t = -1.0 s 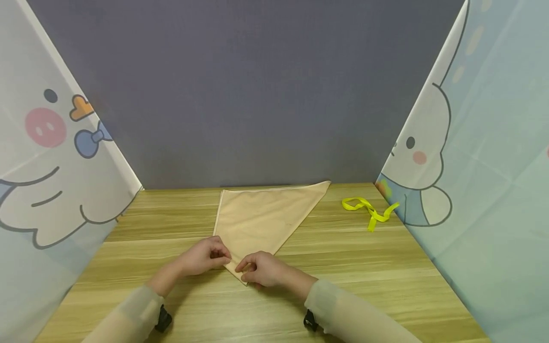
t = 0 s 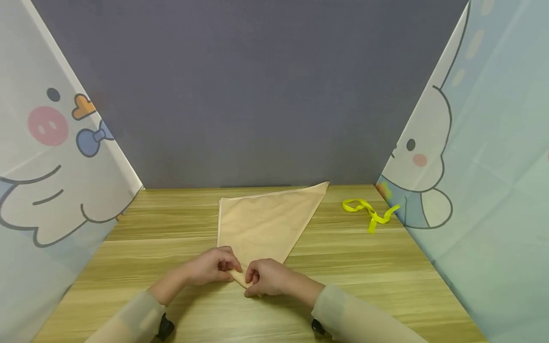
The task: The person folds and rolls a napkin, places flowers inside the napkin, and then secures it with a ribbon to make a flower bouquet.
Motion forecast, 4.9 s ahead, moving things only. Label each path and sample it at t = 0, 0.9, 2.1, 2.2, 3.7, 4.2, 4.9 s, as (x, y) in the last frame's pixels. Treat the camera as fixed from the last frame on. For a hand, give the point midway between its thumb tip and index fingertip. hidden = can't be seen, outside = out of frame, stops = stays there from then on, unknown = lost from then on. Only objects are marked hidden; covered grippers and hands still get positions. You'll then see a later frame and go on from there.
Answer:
left hand: (233, 284) (236, 280) (236, 273) (236, 274) (237, 277) (238, 272) (238, 276)
right hand: (244, 297) (247, 290) (248, 286) (248, 287) (248, 287) (251, 282) (250, 281)

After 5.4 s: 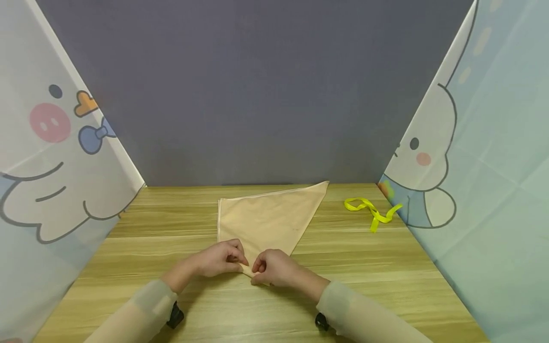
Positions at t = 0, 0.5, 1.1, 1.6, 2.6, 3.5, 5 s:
peach cloth napkin: (262, 224) (263, 230) (263, 230) (264, 230) (264, 233) stops
left hand: (242, 276) (245, 287) (244, 280) (246, 276) (248, 284) (252, 279) (255, 284)
right hand: (250, 286) (256, 296) (258, 287) (258, 282) (260, 292) (265, 286) (269, 293)

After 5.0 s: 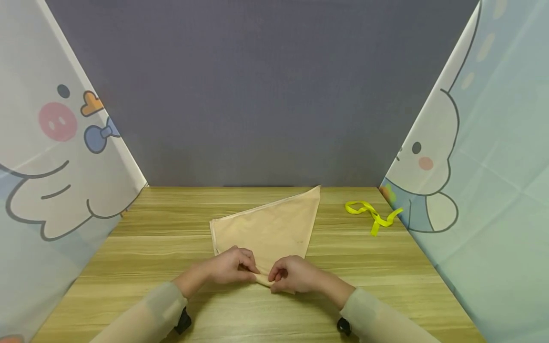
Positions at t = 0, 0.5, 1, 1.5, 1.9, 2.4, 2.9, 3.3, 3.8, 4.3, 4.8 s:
left hand: (255, 285) (256, 276) (254, 276) (253, 279) (255, 280) (257, 285) (256, 281) (255, 280) (256, 283) (261, 289) (272, 292)
right hand: (269, 294) (272, 284) (273, 285) (274, 286) (274, 285) (276, 292) (278, 289) (278, 286) (279, 283) (274, 293) (286, 293)

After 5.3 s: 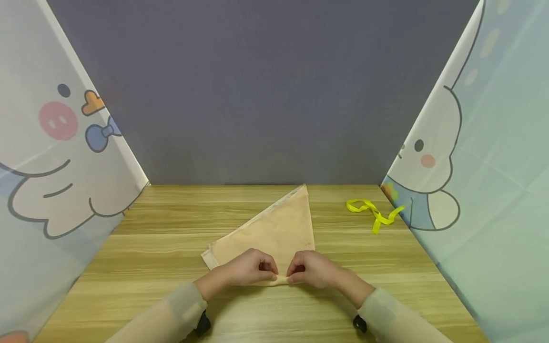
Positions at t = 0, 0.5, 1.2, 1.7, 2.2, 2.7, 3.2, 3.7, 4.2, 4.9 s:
left hand: (275, 286) (275, 286) (274, 285) (273, 281) (273, 273) (272, 279) (274, 282) (272, 277) (270, 271) (269, 279)
right hand: (287, 287) (287, 284) (285, 280) (286, 283) (285, 274) (285, 275) (287, 281) (287, 275) stops

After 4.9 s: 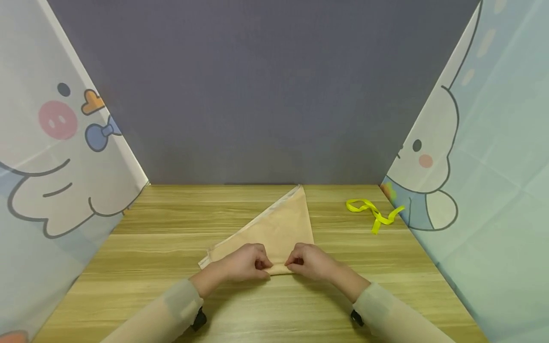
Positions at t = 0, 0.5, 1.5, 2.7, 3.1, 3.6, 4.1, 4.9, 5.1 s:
left hand: (270, 279) (269, 279) (267, 264) (267, 273) (267, 271) stops

